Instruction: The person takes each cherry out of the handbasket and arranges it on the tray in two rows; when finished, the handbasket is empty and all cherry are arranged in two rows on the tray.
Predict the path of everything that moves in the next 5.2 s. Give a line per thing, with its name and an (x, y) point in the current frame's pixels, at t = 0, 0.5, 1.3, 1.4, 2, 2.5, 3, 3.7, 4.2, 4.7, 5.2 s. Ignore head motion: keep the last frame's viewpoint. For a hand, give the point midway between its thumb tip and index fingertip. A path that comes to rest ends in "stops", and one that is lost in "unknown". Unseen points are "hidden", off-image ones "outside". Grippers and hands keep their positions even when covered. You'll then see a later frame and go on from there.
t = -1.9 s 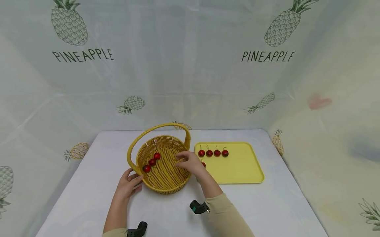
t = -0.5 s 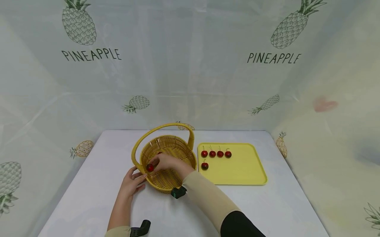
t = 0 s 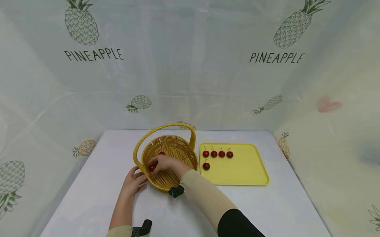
red cherry: (152, 168) (154, 169) (164, 167) (165, 167) (174, 164) (186, 163) (197, 163) (210, 164) (215, 168) stops
right hand: (149, 172) (150, 175) (160, 171) (161, 171) (170, 168) (181, 166) (194, 168) (209, 167) (215, 169) (217, 171) (218, 171)

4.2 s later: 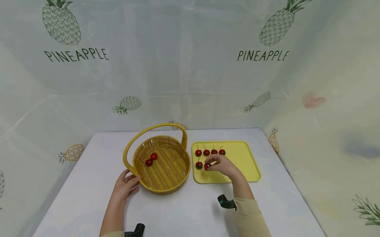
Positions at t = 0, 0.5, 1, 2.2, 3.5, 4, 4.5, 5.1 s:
right hand: (207, 168) (210, 170) (210, 169) (209, 167) (208, 167) (207, 167) (207, 167) (206, 159)

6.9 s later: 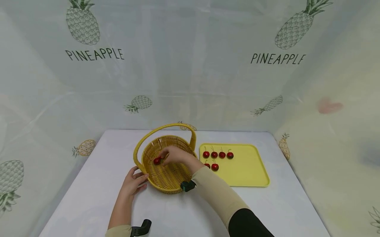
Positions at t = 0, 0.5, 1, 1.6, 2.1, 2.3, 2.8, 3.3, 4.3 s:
red cherry: (157, 161) (157, 161) (156, 161) (155, 163) (158, 167) (159, 168) (163, 169) (172, 170) (193, 171)
right hand: (160, 163) (155, 164) (154, 166) (154, 168) (157, 171) (158, 172) (162, 173) (171, 174) (193, 175)

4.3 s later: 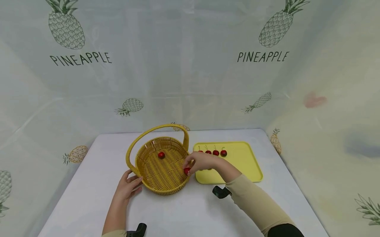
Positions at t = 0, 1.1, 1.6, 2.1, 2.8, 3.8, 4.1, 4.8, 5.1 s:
red cherry: (187, 171) (211, 164) (216, 162) stops
right hand: (186, 175) (212, 166) (217, 164) stops

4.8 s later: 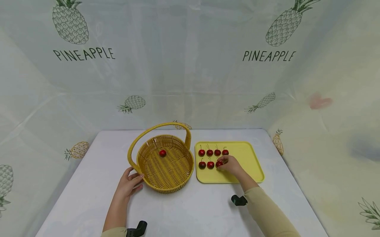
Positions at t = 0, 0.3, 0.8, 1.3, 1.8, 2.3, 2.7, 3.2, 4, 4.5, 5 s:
right hand: (219, 167) (220, 166) (209, 158) (189, 159) (174, 160) (167, 158) (164, 157) (160, 157) (157, 158) (159, 158) (162, 158)

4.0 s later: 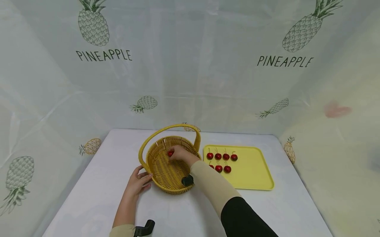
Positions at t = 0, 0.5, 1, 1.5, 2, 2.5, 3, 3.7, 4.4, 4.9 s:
red cherry: (170, 153) (172, 154) (173, 155) (176, 157) (182, 161) (191, 165) (205, 166) (225, 167) (238, 167) (239, 167)
right hand: (166, 158) (168, 158) (171, 159) (174, 160) (180, 164) (190, 168) (203, 169) (225, 170) (238, 170) (240, 171)

